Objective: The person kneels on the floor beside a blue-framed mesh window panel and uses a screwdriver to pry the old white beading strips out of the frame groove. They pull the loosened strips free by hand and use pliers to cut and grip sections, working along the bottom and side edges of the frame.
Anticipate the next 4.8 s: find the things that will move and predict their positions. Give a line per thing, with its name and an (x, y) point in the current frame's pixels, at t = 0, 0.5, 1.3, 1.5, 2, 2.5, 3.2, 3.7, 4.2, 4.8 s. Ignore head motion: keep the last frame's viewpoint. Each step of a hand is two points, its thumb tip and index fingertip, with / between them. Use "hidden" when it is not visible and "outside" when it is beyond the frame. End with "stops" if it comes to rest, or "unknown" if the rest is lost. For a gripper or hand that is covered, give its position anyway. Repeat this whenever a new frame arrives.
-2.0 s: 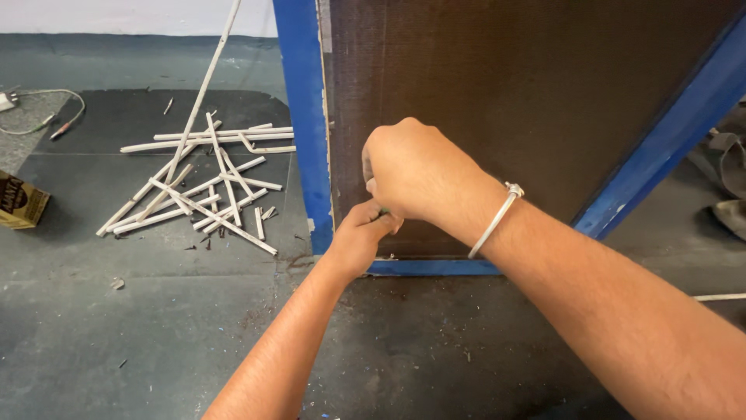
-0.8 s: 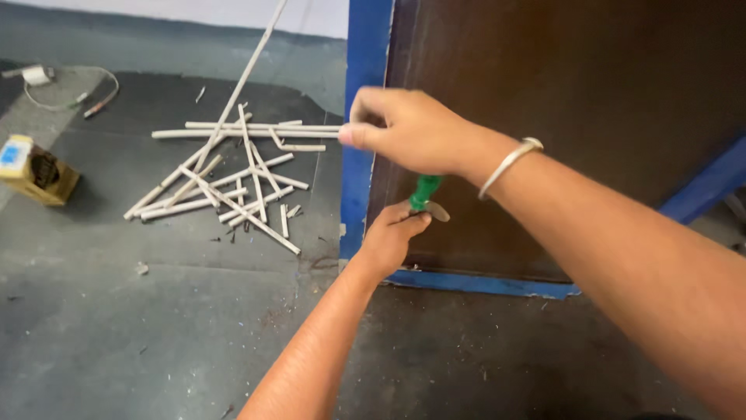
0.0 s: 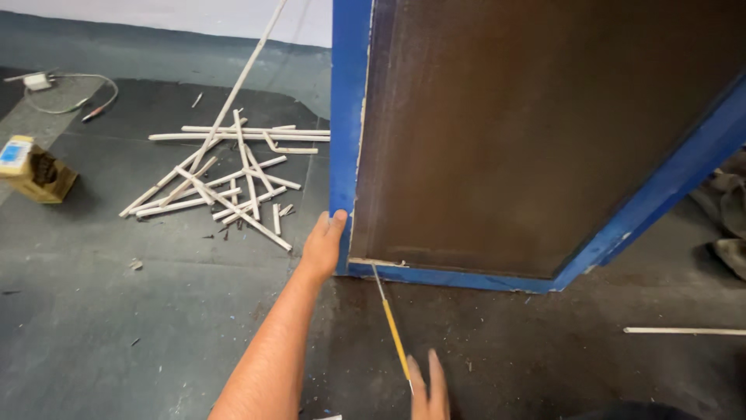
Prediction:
green-handled screwdriver with yellow shaft: (399, 344) (431, 277) (402, 332) (432, 358) (475, 325) (397, 287) (383, 228) (385, 214) (423, 188) (422, 170)
red-handled pliers: hidden hidden hidden hidden outside outside (679, 345) (549, 333) (545, 243) (473, 141)
left hand: (340, 214)/(342, 221) (343, 216)/(345, 224) (340, 216)/(340, 221) (339, 219)/(334, 223) (437, 335)/(453, 303) (390, 255)/(383, 250) (394, 176)/(376, 209) (403, 167)/(384, 195) (453, 180)/(430, 198) (443, 163)/(431, 177)
right hand: (404, 388)/(401, 352) (446, 295)/(469, 308) (406, 356)/(397, 367) (431, 397)/(425, 373) (546, 357)/(520, 309) outside (645, 319)/(650, 350) (533, 309)/(528, 342) (557, 280)/(549, 245) (510, 144)/(490, 110)

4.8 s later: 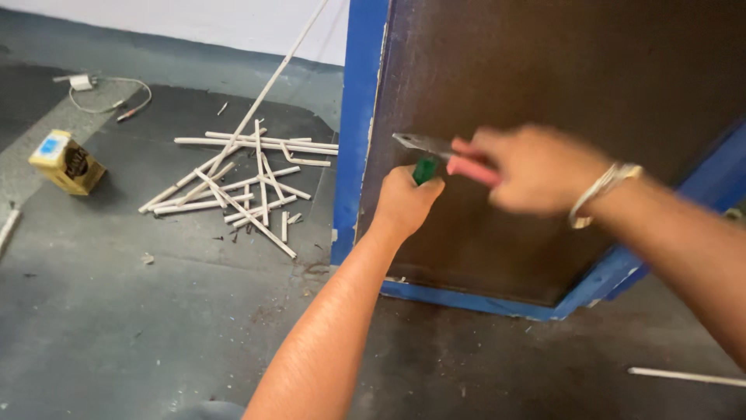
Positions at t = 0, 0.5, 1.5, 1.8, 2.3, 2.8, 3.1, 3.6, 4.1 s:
green-handled screwdriver with yellow shaft: (417, 187) (414, 185) (388, 220) (395, 280) (394, 372) (423, 373) (442, 354) (443, 341) (409, 364)
red-handled pliers: (457, 161) (445, 164) (481, 351) stops
left hand: (438, 181)/(426, 195) (434, 182)/(430, 189) (353, 292)/(346, 283) stops
right hand: (501, 167)/(483, 134) (480, 193)/(480, 167) (383, 172)/(391, 177) (386, 285)/(394, 280) (461, 373)/(457, 360) (439, 406)/(426, 390) (460, 405)/(442, 357) (463, 369)/(443, 331) (413, 387)/(412, 392)

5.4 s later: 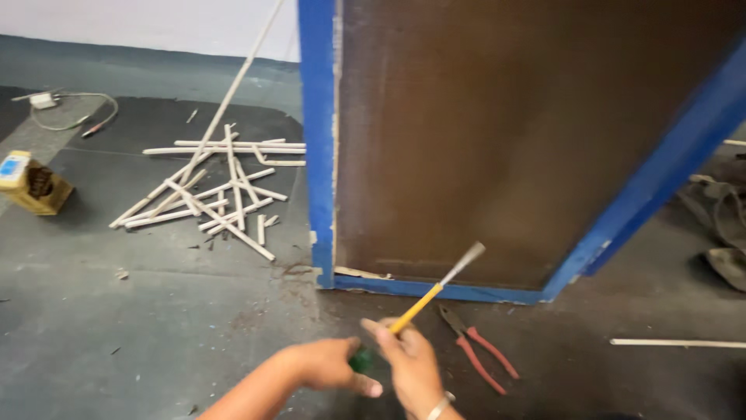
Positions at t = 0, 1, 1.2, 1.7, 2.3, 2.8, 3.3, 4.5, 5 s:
green-handled screwdriver with yellow shaft: (408, 317) (250, 282) (252, 278) (259, 288) (269, 278) (268, 281) (273, 279) (358, 219) (271, 272)
left hand: (369, 371)/(357, 344) (233, 289)/(234, 283) (234, 284)/(238, 281) (241, 297)/(249, 286) (251, 284)/(256, 278) (254, 288)/(256, 281) (246, 283)/(255, 281) (350, 266)/(346, 256) (244, 274)/(262, 268)
right hand: (381, 336)/(374, 333) (556, 264)/(588, 269) (553, 268)/(582, 271) (545, 266)/(587, 273) (547, 265)/(587, 274) (551, 271)/(578, 273) (548, 268)/(576, 268) (543, 271)/(567, 273) (541, 272)/(568, 273)

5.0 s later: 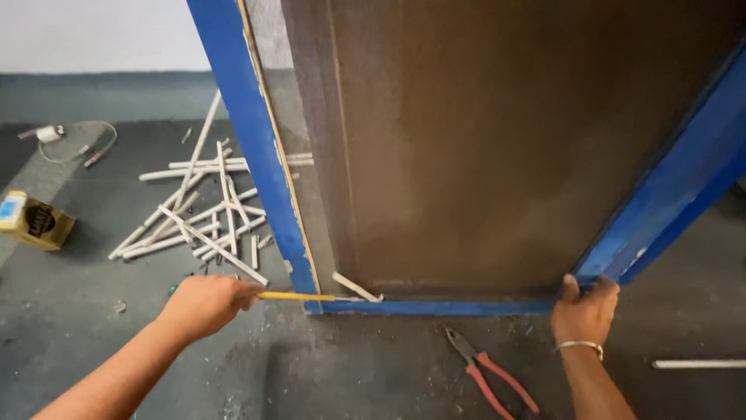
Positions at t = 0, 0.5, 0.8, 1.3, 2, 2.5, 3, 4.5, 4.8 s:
green-handled screwdriver with yellow shaft: (266, 295) (378, 286) (272, 279) (276, 275) (255, 313) (254, 358) (227, 391) stops
red-handled pliers: (483, 369) (483, 369) (483, 369) (483, 369) (483, 369) (484, 367) (438, 350) (400, 336) (390, 335)
left hand: (238, 300)/(258, 291) (401, 307)/(398, 300) (265, 285)/(270, 284) (271, 294)/(279, 294) (242, 310)/(254, 306) (248, 341)/(255, 328) (337, 312)/(316, 275) (347, 304)/(326, 280) (385, 343)/(368, 339)
right hand: (568, 279)/(601, 279) (570, 274)/(603, 276) (567, 273)/(601, 274) (575, 281)/(608, 281) (565, 271)/(597, 272) (486, 399)/(509, 363) (450, 363)/(443, 351) (410, 324)/(427, 324) (409, 316)/(429, 331)

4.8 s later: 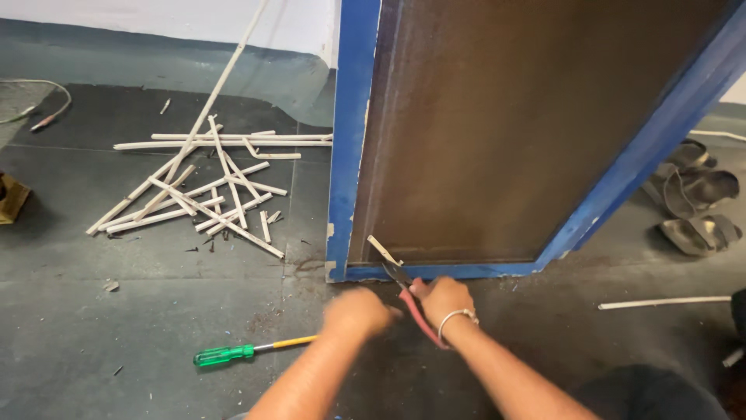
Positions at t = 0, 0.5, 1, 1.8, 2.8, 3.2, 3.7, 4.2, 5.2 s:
red-handled pliers: (413, 294) (404, 302) (410, 294) (416, 288) (413, 310) (465, 346) (456, 345) (454, 303) (423, 246)
short white beading strip: (382, 250) (382, 250) (379, 249) (378, 250) (416, 269) (426, 304) (400, 324) (404, 316) (404, 316)
left hand: (391, 310)/(370, 311) (400, 313)/(403, 325) (411, 304)/(416, 310) (354, 277)/(318, 275) (347, 268)/(319, 265) (344, 277)/(311, 271) (368, 300)/(349, 292) (375, 306)/(368, 278) (373, 284)/(372, 277)
right hand: (413, 284)/(428, 298) (412, 295)/(410, 292) (417, 279)/(423, 286) (429, 327)/(442, 286) (408, 353)/(404, 334) (491, 385)/(475, 336) (482, 374)/(466, 336) (468, 346)/(448, 306) (421, 261)/(426, 235)

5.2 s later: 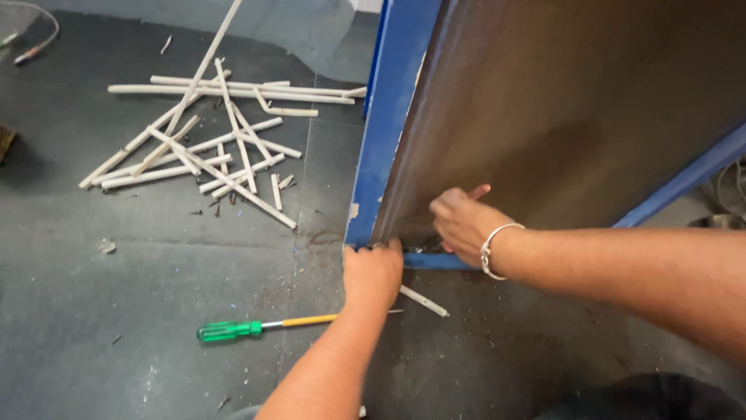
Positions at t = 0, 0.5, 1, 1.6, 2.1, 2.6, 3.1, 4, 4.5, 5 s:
green-handled screwdriver with yellow shaft: (297, 321) (297, 321) (297, 321) (297, 321) (297, 321) (297, 321) (297, 321) (297, 321) (297, 321) (362, 267)
red-handled pliers: (455, 228) (460, 253) (470, 294) (472, 267) (469, 269) (483, 269) (471, 268) (491, 304) (471, 312) (474, 296)
left hand: (390, 261)/(390, 253) (392, 259)/(393, 248) (386, 260)/(386, 248) (389, 256)/(390, 248) (392, 254)/(393, 246) (391, 254)/(392, 245) (393, 255)/(392, 245) (379, 255)/(380, 247) (341, 300)/(336, 279) (337, 279)/(328, 269)
right hand: (446, 242)/(455, 213) (473, 263)/(477, 255) (472, 295)/(462, 299) (474, 275)/(478, 276) (472, 276)/(479, 280) (465, 266)/(470, 270) (477, 287)/(493, 284) (506, 324)/(496, 301) (478, 321)/(480, 306) (471, 305)/(482, 278)

